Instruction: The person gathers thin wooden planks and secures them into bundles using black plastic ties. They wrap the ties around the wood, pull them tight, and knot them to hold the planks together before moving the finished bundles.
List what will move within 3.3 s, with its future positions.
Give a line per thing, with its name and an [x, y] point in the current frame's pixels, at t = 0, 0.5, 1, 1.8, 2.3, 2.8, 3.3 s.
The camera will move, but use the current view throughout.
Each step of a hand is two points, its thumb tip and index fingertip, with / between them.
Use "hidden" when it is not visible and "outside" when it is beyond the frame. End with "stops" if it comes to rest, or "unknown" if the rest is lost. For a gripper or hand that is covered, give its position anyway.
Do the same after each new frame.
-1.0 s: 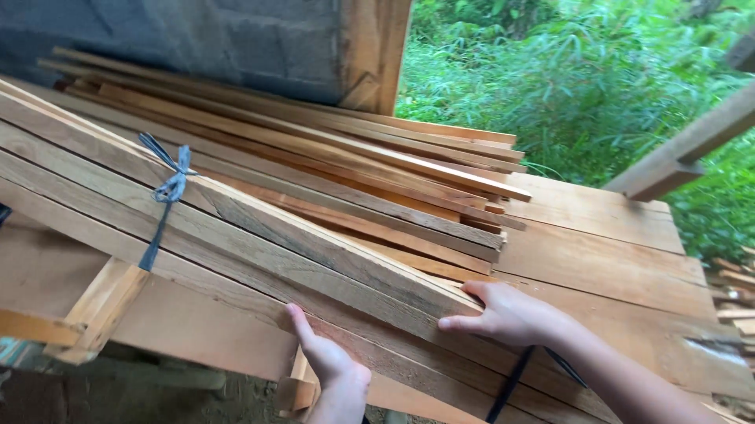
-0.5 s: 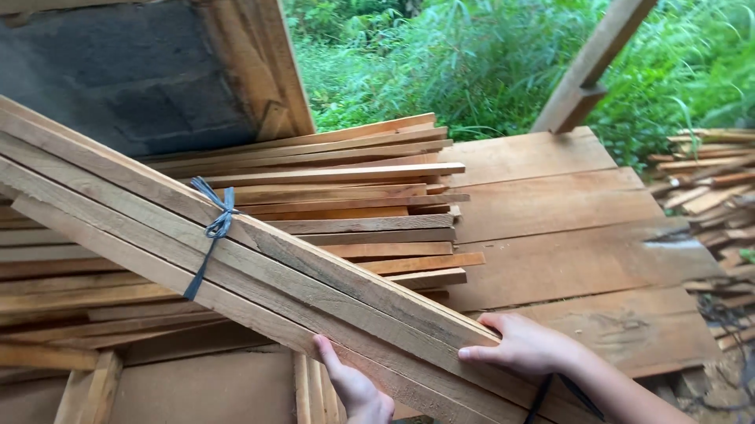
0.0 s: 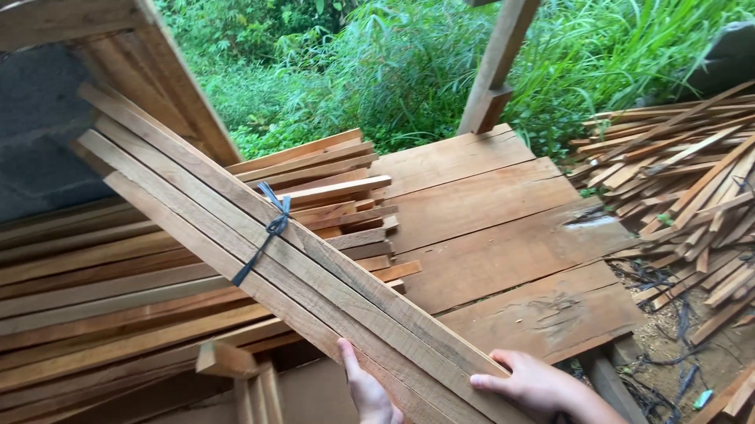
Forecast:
tied bundle of thin wooden planks: [380, 342] [473, 310] [523, 269] [513, 227] [524, 222] [530, 217] [527, 217]
left hand: [336, 344]/[352, 334] [446, 300]/[448, 304] [502, 240]/[488, 263] [490, 193]/[481, 216] [501, 191]/[504, 211] [510, 188]/[509, 208] [526, 235]/[507, 234]
right hand: [472, 380]/[481, 372] [560, 359]/[558, 365] [584, 306]/[576, 316] [551, 262]/[551, 284] [568, 250]/[564, 273] [577, 246]/[571, 268] [583, 254]/[590, 266]

